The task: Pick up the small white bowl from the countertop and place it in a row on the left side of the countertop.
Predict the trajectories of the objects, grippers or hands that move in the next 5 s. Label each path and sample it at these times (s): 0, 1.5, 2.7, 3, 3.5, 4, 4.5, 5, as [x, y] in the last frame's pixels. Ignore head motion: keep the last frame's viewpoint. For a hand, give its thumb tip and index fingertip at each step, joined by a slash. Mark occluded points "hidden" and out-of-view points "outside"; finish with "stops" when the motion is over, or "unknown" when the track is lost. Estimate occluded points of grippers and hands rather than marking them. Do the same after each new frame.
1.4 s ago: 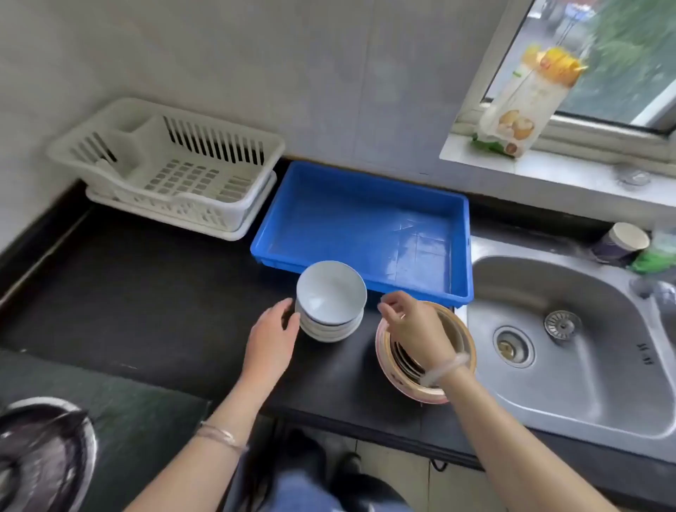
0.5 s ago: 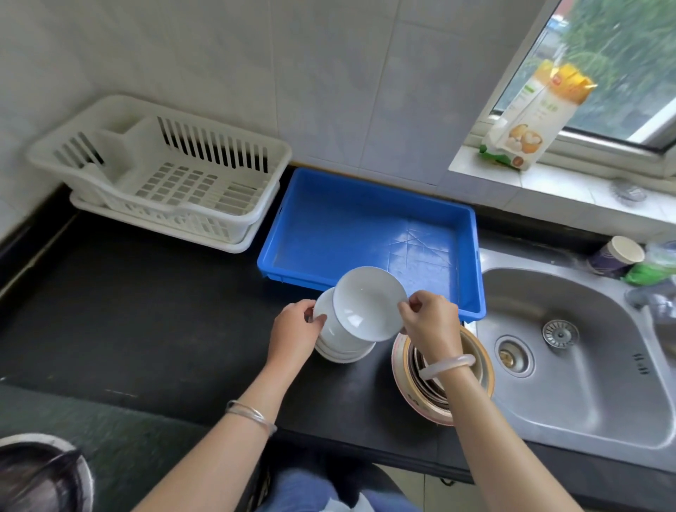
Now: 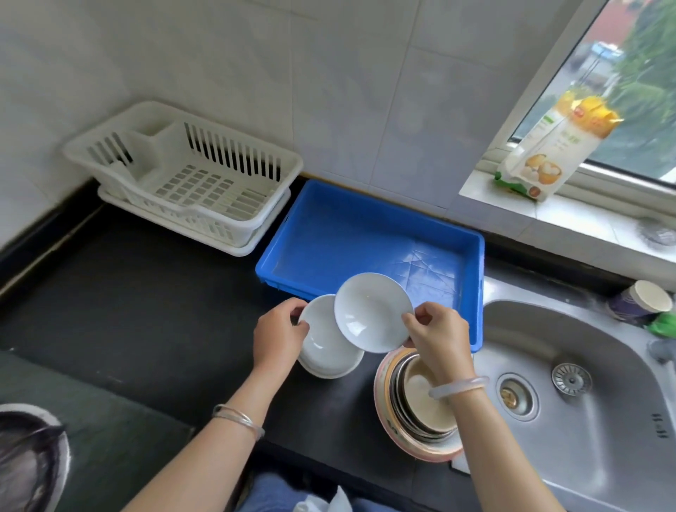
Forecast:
small white bowl: [374, 312] [114, 237] [85, 223] [82, 222] stops
small white bowl: [328, 334] [48, 282] [27, 265] stops
small white bowl: hidden hidden hidden hidden hidden [328, 335] [332, 336] [353, 325]
left hand: [304, 320]/[309, 307] [26, 303]/[12, 297] [27, 286]/[16, 289] [28, 288]/[15, 290] [87, 285]/[85, 283] [295, 311]/[292, 302] [301, 326]/[304, 316] [304, 329]/[303, 318]
right hand: [408, 311]/[407, 326] [152, 236]/[147, 238] [113, 226]/[119, 220] [110, 223]/[117, 221] [129, 223]/[124, 227] [331, 287]/[329, 284] [361, 318]/[367, 320] [384, 312]/[387, 316]

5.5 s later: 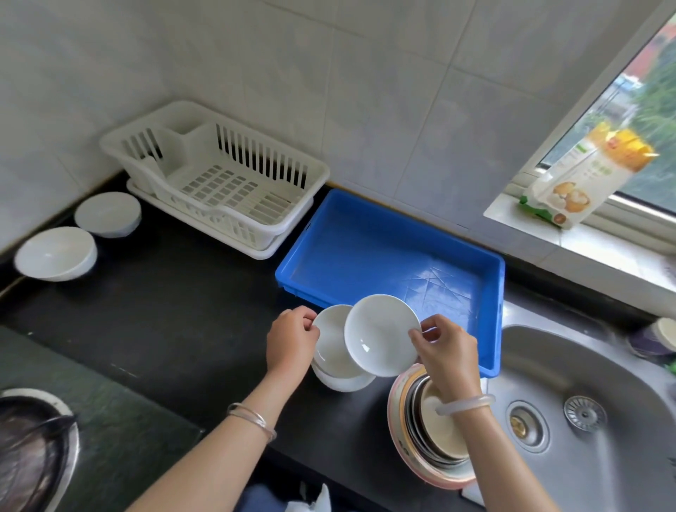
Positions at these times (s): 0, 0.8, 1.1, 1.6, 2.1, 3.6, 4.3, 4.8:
small white bowl: [382, 335] [228, 273] [189, 254] [166, 250] [165, 250] [153, 239] stops
small white bowl: [337, 342] [165, 303] [121, 290] [100, 289] [103, 286] stops
small white bowl: [344, 379] [344, 379] [344, 379] [344, 379] [344, 379] [344, 379] [346, 352] [364, 343]
left hand: [312, 324]/[316, 318] [127, 315]/[129, 303] [90, 311]/[89, 301] [77, 314]/[70, 307] [90, 311]/[81, 309] [195, 323]/[197, 314] [316, 360]/[313, 337] [318, 360]/[313, 342]
right hand: [413, 329]/[416, 335] [262, 267]/[264, 269] [221, 249]/[224, 248] [199, 250]/[199, 247] [191, 257]/[196, 247] [292, 279]/[287, 286] [379, 348]/[381, 342] [400, 340]/[397, 334]

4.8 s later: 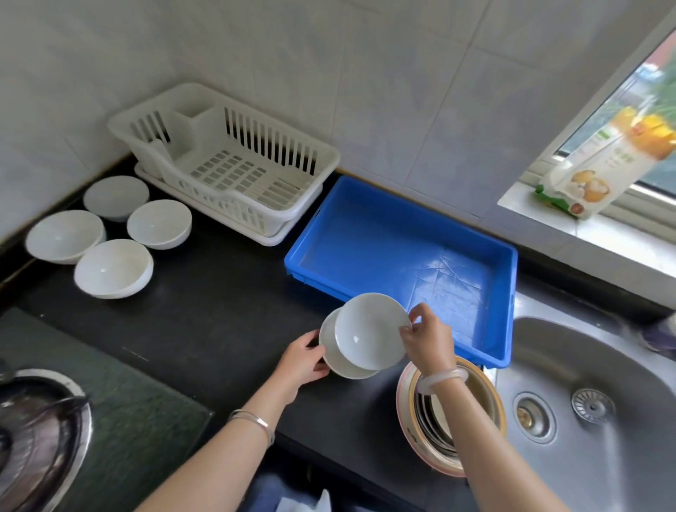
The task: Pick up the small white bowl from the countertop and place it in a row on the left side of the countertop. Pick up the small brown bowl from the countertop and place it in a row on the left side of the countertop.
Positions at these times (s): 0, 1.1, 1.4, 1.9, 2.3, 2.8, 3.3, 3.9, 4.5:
small white bowl: [373, 331] [244, 265] [224, 258] [215, 254] [212, 252] [207, 251] stops
white bowl: [340, 349] [174, 313] [164, 310] [163, 304] stops
small brown bowl: [457, 415] [457, 415] [457, 415] [457, 415] [457, 415] [457, 415] [457, 415] [484, 408] [525, 393]
left hand: [327, 347]/[322, 329] [146, 338]/[140, 329] [138, 335]/[133, 327] [140, 331]/[131, 321] [140, 330]/[132, 321] [192, 339]/[199, 339] [407, 360]/[406, 346] [442, 371]/[441, 369] [439, 362]/[437, 371]
right hand: [410, 329]/[408, 323] [265, 262]/[268, 257] [244, 257]/[248, 248] [236, 256]/[242, 250] [236, 253]/[241, 249] [264, 265]/[262, 262] [466, 373]/[462, 365] [500, 395]/[504, 396] [530, 395]/[530, 383]

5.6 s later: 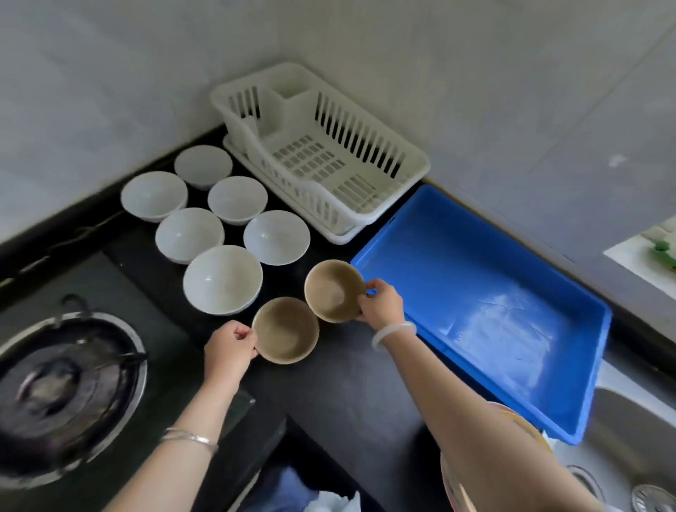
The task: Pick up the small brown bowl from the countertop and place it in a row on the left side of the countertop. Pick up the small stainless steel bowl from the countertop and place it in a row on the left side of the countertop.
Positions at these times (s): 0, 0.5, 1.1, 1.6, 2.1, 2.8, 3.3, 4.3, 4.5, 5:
small brown bowl: [335, 290] [313, 285] stops
small brown bowl: [285, 330] [272, 331] stops
small stainless steel bowl: hidden hidden hidden [515, 470] [515, 470] [525, 464] [470, 412] [321, 397] [314, 390] [317, 378]
small stainless steel bowl: hidden hidden hidden hidden hidden [511, 501] [520, 480] [380, 340] [363, 328] [358, 325]
left hand: [250, 333]/[254, 337] [235, 336]/[239, 341] [236, 334]/[238, 330] [269, 340]/[264, 323] [484, 429]/[476, 415] [489, 422]/[484, 430] [433, 384]/[435, 389] [286, 391]/[290, 384] [279, 388]/[282, 380] [283, 379]/[285, 375]
right hand: [364, 298]/[361, 287] [345, 287]/[338, 285] [335, 286]/[338, 279] [413, 321]/[405, 314] [555, 485]/[546, 479] [555, 487]/[541, 477] [559, 484]/[560, 496] [413, 344]/[413, 341] [394, 334]/[394, 330] [387, 330]/[390, 324]

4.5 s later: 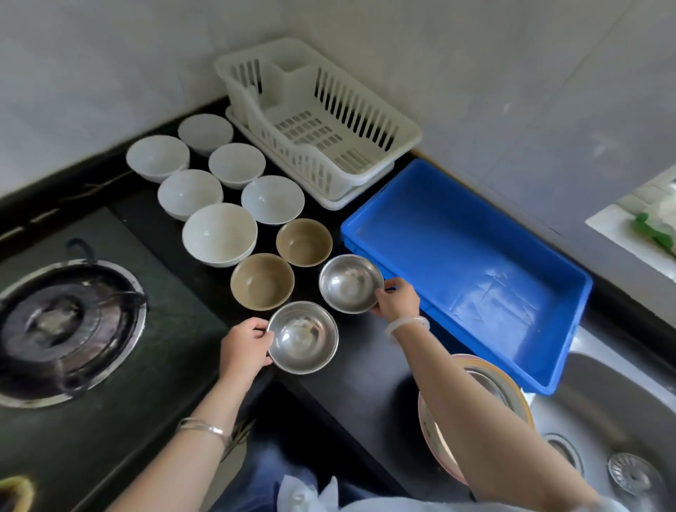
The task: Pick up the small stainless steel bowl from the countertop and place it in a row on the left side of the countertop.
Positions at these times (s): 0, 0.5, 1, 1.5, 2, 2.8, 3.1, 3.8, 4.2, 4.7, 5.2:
small stainless steel bowl: [482, 399] [482, 399] [482, 399] [482, 399] [482, 399] [481, 416] [478, 414] [486, 403] [474, 373] [434, 362] [376, 381]
small stainless steel bowl: hidden hidden hidden hidden hidden hidden hidden [467, 441] [473, 423] [491, 422] [448, 341]
left hand: [269, 333]/[272, 324] [273, 326]/[275, 322] [271, 323]/[274, 320] [307, 319]/[303, 305] [463, 393]/[453, 368] [459, 374]/[458, 363] [460, 380]/[458, 366] [464, 357]/[453, 372] [449, 335]/[439, 354] [407, 332]/[410, 344] [351, 358]/[349, 371]
right hand: [381, 291]/[381, 287] [374, 289]/[378, 284] [377, 285]/[376, 283] [428, 306]/[422, 301] [519, 442]/[527, 428] [514, 443]/[522, 434] [514, 442]/[521, 434] [514, 445]/[519, 432] [513, 438]/[520, 434] [542, 438]/[537, 438] [487, 361]/[481, 362]

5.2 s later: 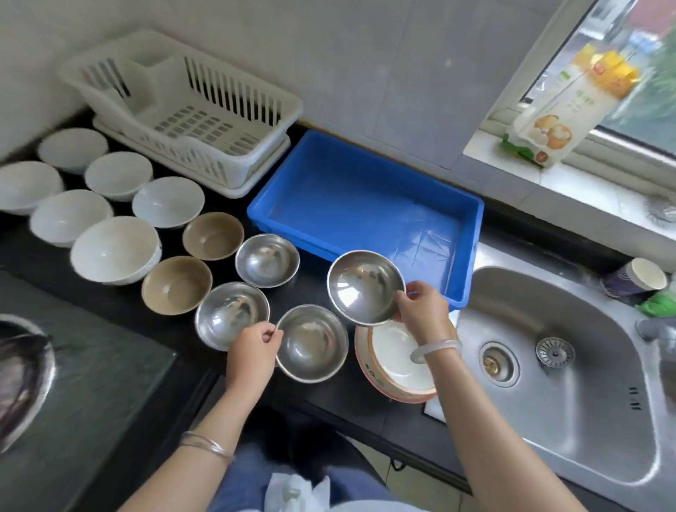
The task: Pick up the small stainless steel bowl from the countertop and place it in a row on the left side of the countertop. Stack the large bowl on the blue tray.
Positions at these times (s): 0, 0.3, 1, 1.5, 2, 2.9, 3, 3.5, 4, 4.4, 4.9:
small stainless steel bowl: [311, 343] [301, 357] [299, 352] [298, 351] [291, 348] stops
small stainless steel bowl: [365, 287] [331, 286] [325, 287] stops
large orange-rimmed bowl: [407, 353] [407, 353] [407, 353] [407, 353] [409, 342] [408, 345] [415, 343] [499, 395] [501, 425] [503, 425] [509, 429]
left hand: [281, 329]/[282, 342] [270, 343]/[271, 354] [262, 351]/[263, 349] [261, 347]/[262, 339] [335, 319]/[334, 310] [365, 315]/[376, 304] [371, 310]/[386, 298] [461, 351]/[467, 344] [464, 382]/[469, 377] [465, 387]/[467, 374] [391, 338]/[390, 313]
right hand: [401, 293]/[397, 296] [370, 291]/[365, 293] [364, 288]/[357, 293] [359, 283]/[357, 292] [442, 331]/[445, 317] [441, 365]/[436, 365] [452, 369]/[444, 368] [547, 432]/[541, 421] [545, 466]/[532, 455] [547, 459]/[541, 448] [459, 345]/[464, 335]

